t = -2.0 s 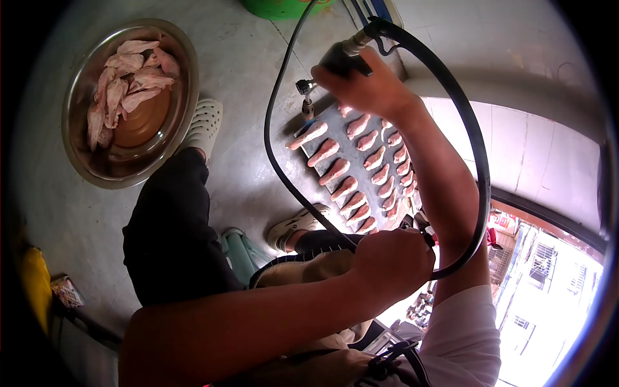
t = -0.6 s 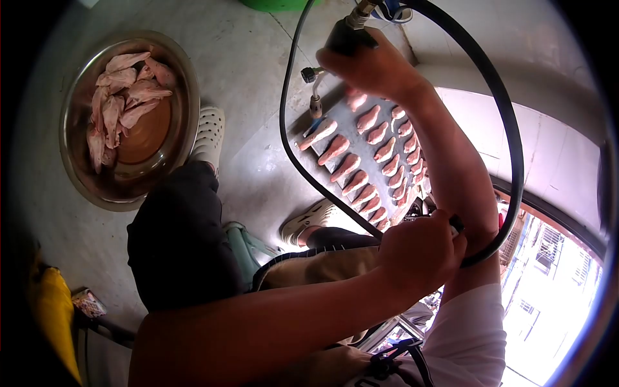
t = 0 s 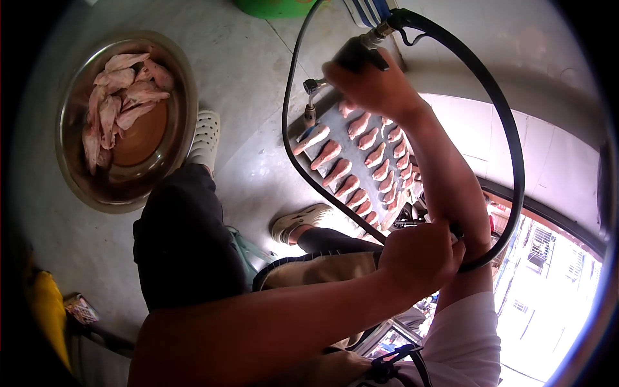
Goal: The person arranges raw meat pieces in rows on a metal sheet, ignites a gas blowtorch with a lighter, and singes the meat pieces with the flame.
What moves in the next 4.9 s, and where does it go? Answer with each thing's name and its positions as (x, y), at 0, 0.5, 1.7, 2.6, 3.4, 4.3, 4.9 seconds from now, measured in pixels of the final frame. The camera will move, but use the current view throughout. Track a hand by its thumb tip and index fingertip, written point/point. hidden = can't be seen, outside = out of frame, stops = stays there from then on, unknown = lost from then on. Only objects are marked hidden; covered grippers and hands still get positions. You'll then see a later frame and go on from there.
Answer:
gas blowtorch with black handle and hose: (340, 64) (342, 66) (345, 70) (346, 70) (347, 72) (400, 72) (406, 78)
small lighter with black top: (455, 232) (456, 231) (457, 228) (455, 229) (454, 227) (434, 219) (434, 217)
left hand: (458, 244)/(438, 238) (456, 242)/(436, 240) (456, 239)/(437, 237) (455, 237)/(435, 236) (455, 235)/(435, 233) (444, 223)/(424, 224) (443, 221)/(423, 222)
right hand: (329, 68)/(341, 82) (330, 73)/(340, 84) (331, 75)/(340, 87) (336, 76)/(345, 90) (338, 78)/(346, 90) (394, 71)/(394, 83) (402, 73)/(400, 87)

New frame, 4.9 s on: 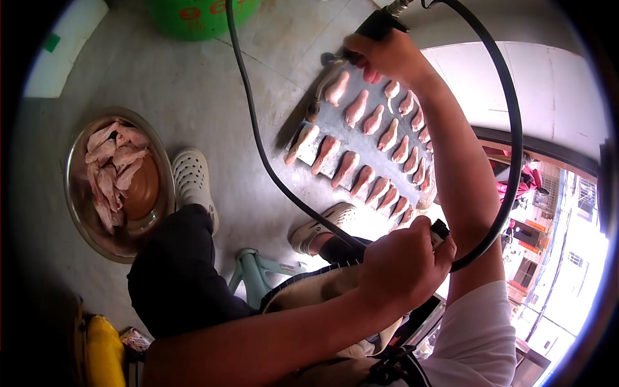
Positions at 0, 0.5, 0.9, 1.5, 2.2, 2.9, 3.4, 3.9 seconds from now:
gas blowtorch with black handle and hose: (358, 43) (369, 43) (370, 41) (366, 40) (413, 72) (423, 115) (423, 129) (407, 196)
small lighter with black top: (437, 233) (432, 232) (431, 233) (432, 234) (432, 252) (425, 278) (419, 291) hidden
left hand: (448, 240)/(423, 240) (443, 240)/(421, 238) (443, 239)/(421, 238) (442, 243)/(420, 238) (438, 262)/(416, 257) (426, 287)/(409, 282) (421, 298)/(405, 291) (377, 320)/(373, 320)
right hand: (347, 39)/(357, 58) (358, 41)/(368, 61) (358, 39)/(367, 59) (351, 41)/(363, 62) (411, 63)/(408, 82) (426, 106)/(417, 122) (428, 126)/(417, 128) (407, 202)/(411, 180)

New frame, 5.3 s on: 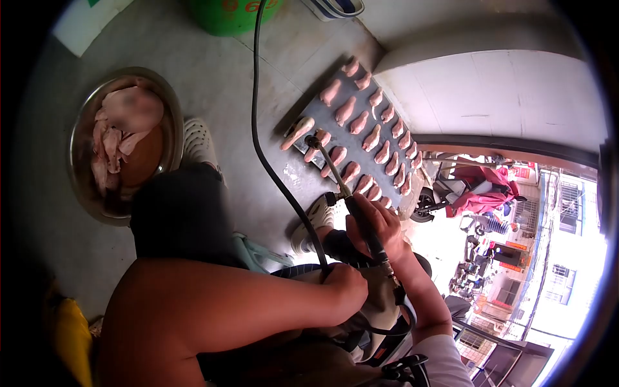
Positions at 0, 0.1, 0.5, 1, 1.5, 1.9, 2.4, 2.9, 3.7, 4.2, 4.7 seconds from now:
gas blowtorch with black handle and hose: (352, 205) (350, 205) (354, 152) (367, 158) (327, 184) (322, 181) (323, 181) (356, 158) (407, 99) (404, 86) (403, 85)
small lighter with black top: hidden hidden hidden hidden hidden hidden hidden hidden (422, 250) (423, 225) (424, 225)
left hand: (342, 297)/(339, 298) (337, 301)/(336, 299) (336, 305)/(346, 289) (351, 302)/(347, 300) (341, 308)/(337, 305) (340, 306)/(335, 304) (344, 303)/(337, 301) (350, 301)/(349, 294) (423, 254)/(408, 254) (427, 230)/(411, 226) (429, 232)/(411, 225)
right hand: (352, 217)/(357, 195) (349, 215)/(356, 193) (352, 162)/(357, 144) (364, 168)/(369, 148) (333, 195)/(331, 171) (323, 193)/(325, 167) (326, 192)/(327, 167) (354, 170)/(357, 150) (404, 96)/(400, 105) (399, 80)/(397, 95) (398, 81)/(395, 92)

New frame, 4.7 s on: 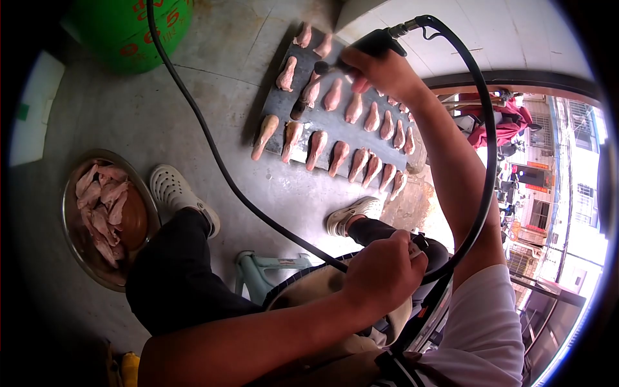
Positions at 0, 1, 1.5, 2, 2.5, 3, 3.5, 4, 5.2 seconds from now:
gas blowtorch with black handle and hose: (354, 53) (515, 294) (480, 365) (476, 372) (471, 374) (533, 260) (453, 110) (370, 57) (376, 60)
small lighter with black top: (416, 246) (404, 200) (418, 208) (417, 225) (416, 235) (356, 291) (391, 301) (414, 261) (416, 252)
left hand: (421, 256)/(400, 245) (425, 206)/(398, 208) (428, 217)/(404, 220) (430, 230)/(407, 235) (433, 246)/(404, 245) (360, 299)/(339, 292) (386, 311)/(369, 305) (413, 274)/(395, 268) (416, 263)/(398, 258)
right hand: (344, 52)/(348, 66) (522, 323)/(526, 281) (476, 386)/(489, 361) outside/(486, 367) outside/(487, 368) (544, 279)/(542, 246) (468, 112)/(456, 104) (370, 49)/(368, 63) (378, 52)/(373, 63)

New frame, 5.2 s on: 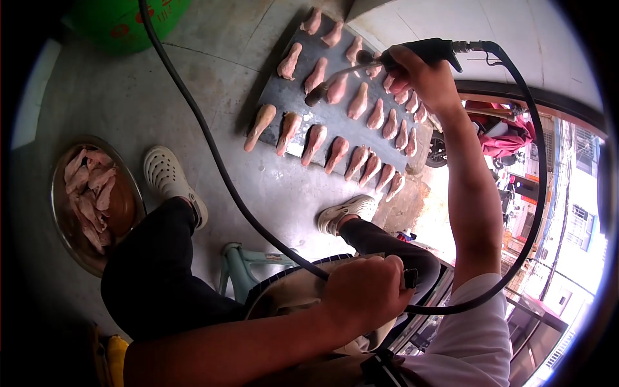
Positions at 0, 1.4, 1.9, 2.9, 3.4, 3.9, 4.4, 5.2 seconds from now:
gas blowtorch with black handle and hose: (392, 58) (479, 363) (479, 363) (475, 366) (464, 373) outside (493, 331) (405, 83)
small lighter with black top: (408, 279) (416, 205) (425, 326) (428, 246) (420, 210) (409, 205) (370, 320) (398, 286)
left hand: (407, 290)/(389, 282) (427, 213)/(397, 217) (443, 341)/(418, 316) (442, 254)/(404, 253) (436, 222)/(405, 225) (417, 214)/(396, 220) (375, 330)/(353, 316) (415, 283)/(382, 293)
right hand: (395, 50)/(388, 61) outside/(497, 360) (463, 385)/(491, 362) outside/(486, 363) outside/(476, 372) outside/(474, 382) (493, 358)/(494, 320) (404, 80)/(397, 87)

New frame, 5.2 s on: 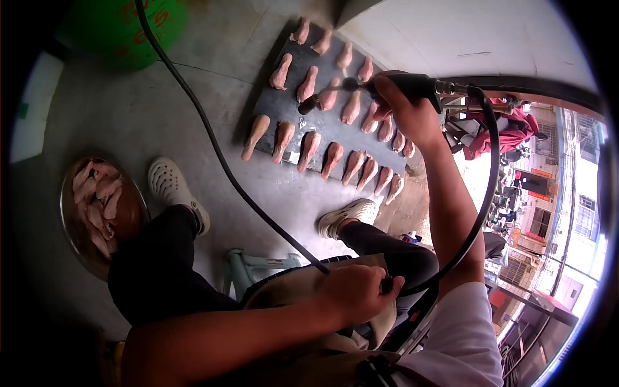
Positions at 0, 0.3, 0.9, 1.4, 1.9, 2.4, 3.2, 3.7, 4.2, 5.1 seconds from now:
gas blowtorch with black handle and hose: (381, 84) (362, 77) (371, 81) (359, 84) (385, 119) (386, 174) (358, 231) (348, 244) (331, 246) (335, 237)
small lighter with black top: (386, 284) (385, 279) (386, 282) (386, 286) (388, 301) (372, 320) hidden hidden hidden hidden
left hand: (402, 281)/(371, 292) (401, 271)/(372, 286) (401, 275)/(372, 289) (400, 280)/(371, 293) (396, 299)/(370, 301) (371, 321)/(354, 316) (350, 321)/(342, 321) (335, 324)/(329, 321) (344, 318)/(339, 318) (343, 323)/(339, 322)
right hand: (379, 81)/(375, 89) (364, 74)/(361, 81) (374, 78)/(368, 85) (360, 81)/(354, 84) (391, 119)/(383, 113) (393, 182)/(390, 165) (358, 244)/(365, 223) (351, 258)/(353, 240) (335, 259)/(335, 240) (334, 248)/(338, 226)

